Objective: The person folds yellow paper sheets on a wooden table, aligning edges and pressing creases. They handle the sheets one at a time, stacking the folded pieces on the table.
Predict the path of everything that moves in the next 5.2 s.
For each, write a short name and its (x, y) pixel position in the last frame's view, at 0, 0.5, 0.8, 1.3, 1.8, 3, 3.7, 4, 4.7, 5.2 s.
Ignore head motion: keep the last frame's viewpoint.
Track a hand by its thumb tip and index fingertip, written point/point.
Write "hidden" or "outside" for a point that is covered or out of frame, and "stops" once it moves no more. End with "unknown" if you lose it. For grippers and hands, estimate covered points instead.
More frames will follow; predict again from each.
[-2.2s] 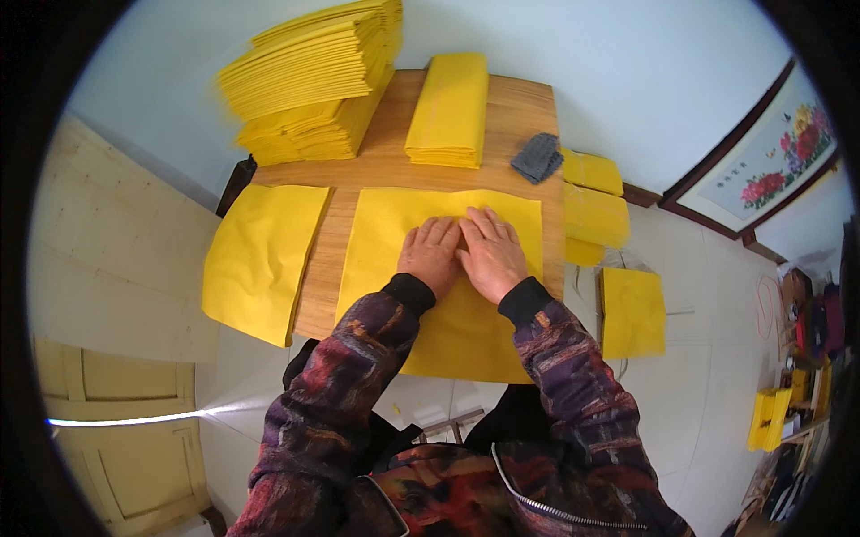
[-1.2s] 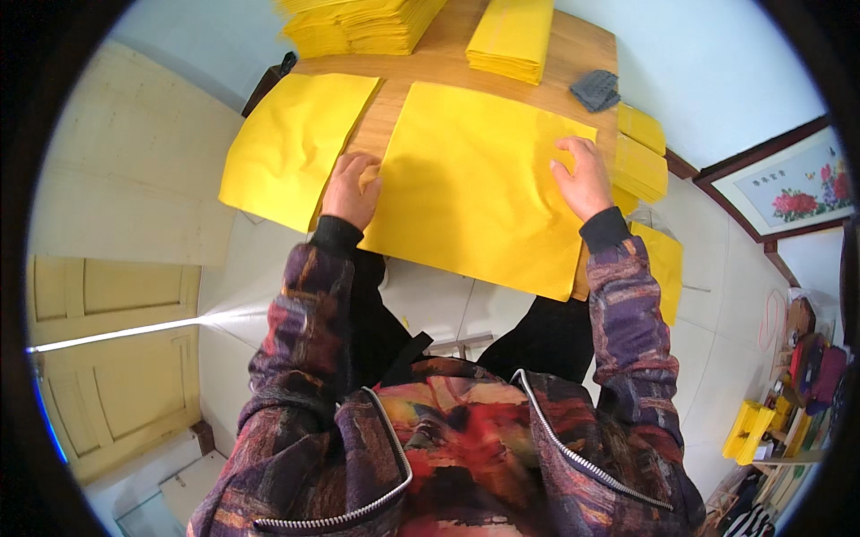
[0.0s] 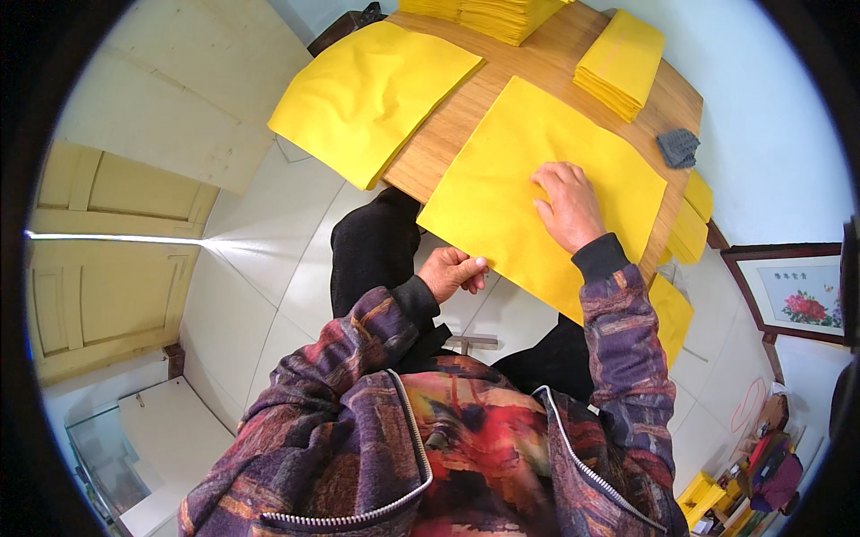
thin stack of yellow paper sheets: (540, 195) (541, 193) (547, 189) (552, 197) (558, 201) (516, 262) stops
yellow paper sheet: (371, 99) (371, 99) (371, 99) (371, 99) (371, 99) (371, 99) (365, 94) (362, 95) (406, 112) (580, 179)
left hand: (482, 259)/(484, 271) (483, 260)/(481, 274) (469, 245)/(474, 268) (460, 236)/(468, 253) (466, 234)/(468, 253) (341, 162)/(354, 158) (361, 158)/(375, 157) (361, 159)/(376, 157) (374, 163)/(371, 155) (351, 182)/(342, 173)
right hand: (542, 202)/(539, 181) (532, 203)/(530, 181) (523, 193)/(528, 166) (551, 188)/(567, 160) (593, 253)/(608, 235) (390, 158)/(392, 144) (388, 143)/(394, 143) (384, 135)/(391, 136) (521, 160)/(528, 157) (597, 286)/(596, 282)

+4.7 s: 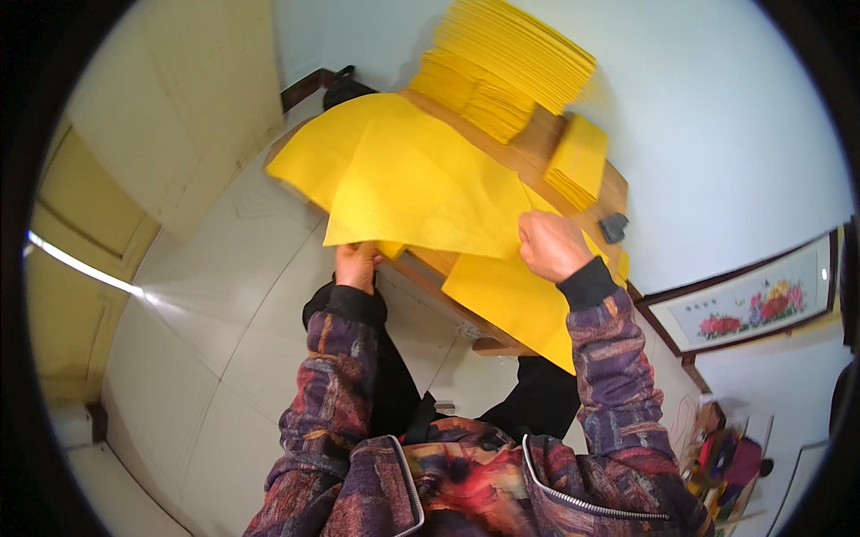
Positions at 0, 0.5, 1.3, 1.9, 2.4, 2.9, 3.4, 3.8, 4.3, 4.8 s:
yellow paper sheet: (423, 191) (550, 256) (528, 264) (536, 263) (541, 264) (532, 269) stops
left hand: (373, 233)/(367, 225) (355, 249)/(341, 238) (439, 238)/(427, 241) (453, 292)/(469, 258) (462, 275)/(474, 269) (456, 292)/(468, 287) (454, 295)/(467, 289) (448, 295)/(462, 287) stops
right hand: (529, 244)/(532, 241) (568, 336)/(567, 334) (568, 337)/(567, 334) (574, 335)/(577, 331) (576, 336)/(579, 333) (569, 341)/(572, 339) (569, 342)/(571, 340) stops

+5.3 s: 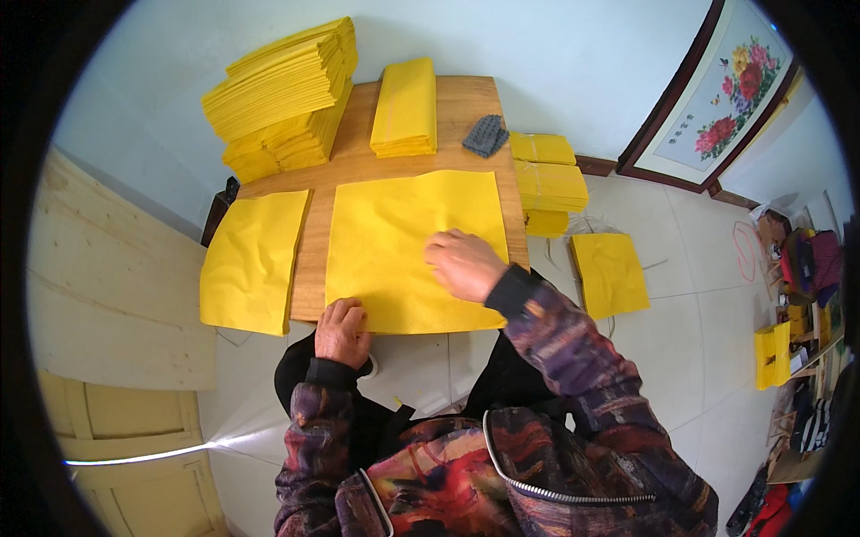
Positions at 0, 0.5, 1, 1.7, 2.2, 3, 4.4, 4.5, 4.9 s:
left hand: (365, 330)/(362, 316) (376, 343)/(363, 320) (380, 340)/(366, 317) (403, 337)/(410, 337) (392, 324)/(403, 334) (418, 329)/(432, 336) (334, 294)/(323, 275) stops
right hand: (441, 271)/(438, 265) (422, 249)/(418, 234) (452, 223)/(449, 201) (458, 265)/(445, 254) (497, 252)/(497, 244) (507, 307)/(512, 306) (500, 265)/(503, 256) stops

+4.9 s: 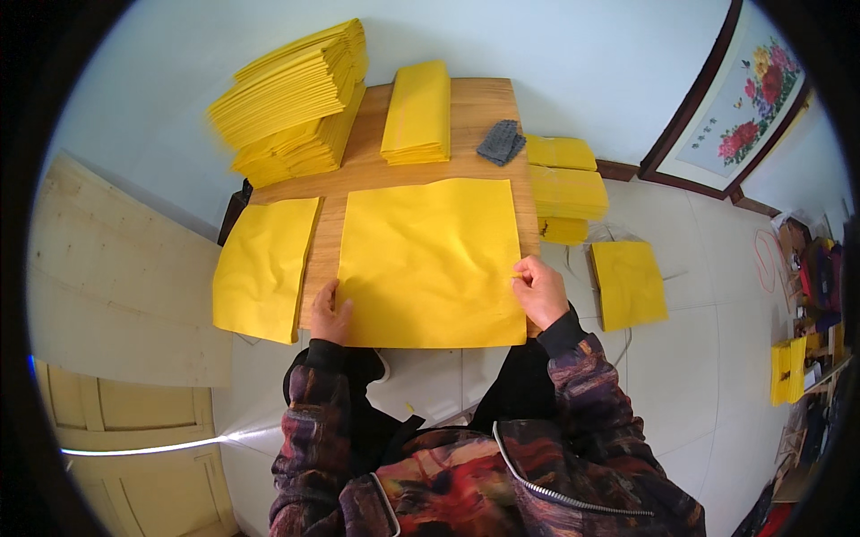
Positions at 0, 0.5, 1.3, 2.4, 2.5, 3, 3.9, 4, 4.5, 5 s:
left hand: (348, 301)/(337, 282) (351, 304)/(338, 282) (362, 312)/(345, 287) (369, 307)/(352, 282) (370, 308)/(353, 283) (406, 350)/(397, 315) (430, 333)/(420, 319) (425, 333)/(416, 315) (422, 342)/(413, 326) (417, 340)/(415, 325)
right hand: (514, 279)/(517, 271) (512, 287)/(519, 276) (447, 254)/(449, 220) (468, 330)/(463, 315) (458, 340)/(451, 325) (449, 334)/(444, 326) (436, 337)/(441, 316) (437, 339)/(444, 317) (442, 326)/(441, 313) (451, 328)/(453, 315)

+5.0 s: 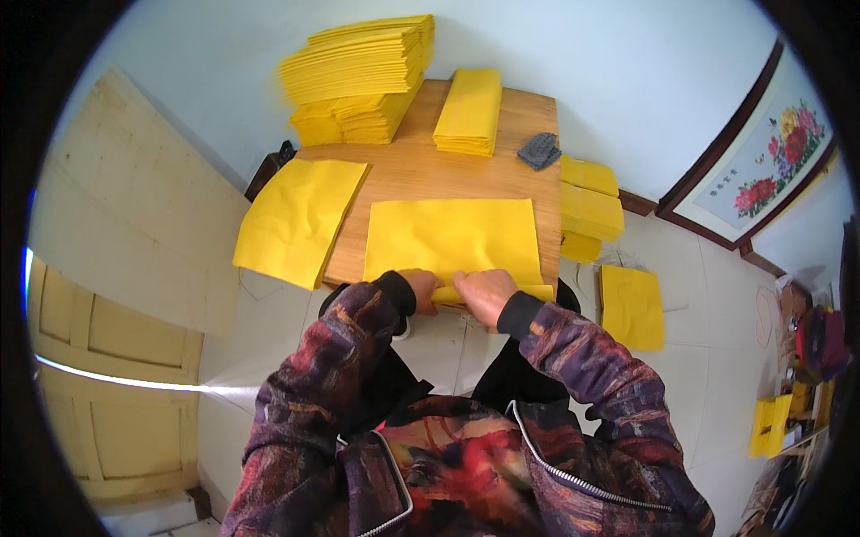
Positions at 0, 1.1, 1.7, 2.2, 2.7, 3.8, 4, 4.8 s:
thin stack of yellow paper sheets: (447, 291) (454, 298) (430, 318) (434, 315) (436, 335) (453, 315) (457, 328) (443, 327)
yellow paper sheet: (453, 244) (460, 270) hidden hidden hidden hidden hidden hidden
left hand: (433, 310)/(434, 297) (434, 309)/(432, 292) (415, 351)/(431, 322) (404, 344)/(410, 316) (405, 349)/(408, 321) (447, 354)/(449, 317) (425, 349)/(427, 323) (409, 356)/(411, 333)
right hand: (467, 304)/(471, 292) (474, 324)/(469, 302) (471, 316)/(469, 294) (467, 338)/(460, 310) (459, 352)/(453, 331) (477, 311)/(466, 295) (497, 343)/(495, 320) (487, 344)/(485, 319)

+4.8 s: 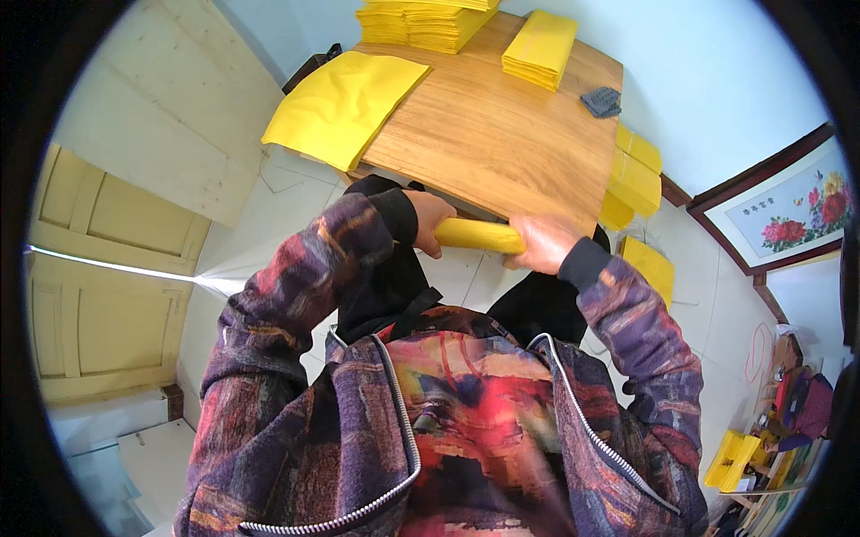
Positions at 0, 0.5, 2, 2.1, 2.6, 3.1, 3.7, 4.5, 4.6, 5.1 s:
thin stack of yellow paper sheets: (476, 235) (466, 242) (470, 251) (471, 249) (460, 259) (455, 253) (475, 251) (466, 223) (465, 221) (452, 233)
left hand: (434, 256)/(440, 234) (425, 241)/(433, 220) (425, 274)/(429, 257) (424, 262)/(432, 246) (425, 256)/(431, 244) (428, 251)/(433, 237) (453, 229)/(456, 224) (450, 209)/(454, 204) (435, 216)/(439, 211) (424, 226)/(424, 223)
right hand: (515, 264)/(519, 239) (507, 294)/(506, 281) (512, 263)/(521, 245) (512, 271)/(520, 253) (500, 312)/(501, 300) (492, 311)/(500, 302) (496, 312)/(505, 305) (500, 278)/(515, 259) (510, 258)/(524, 236) (495, 265)/(503, 247)

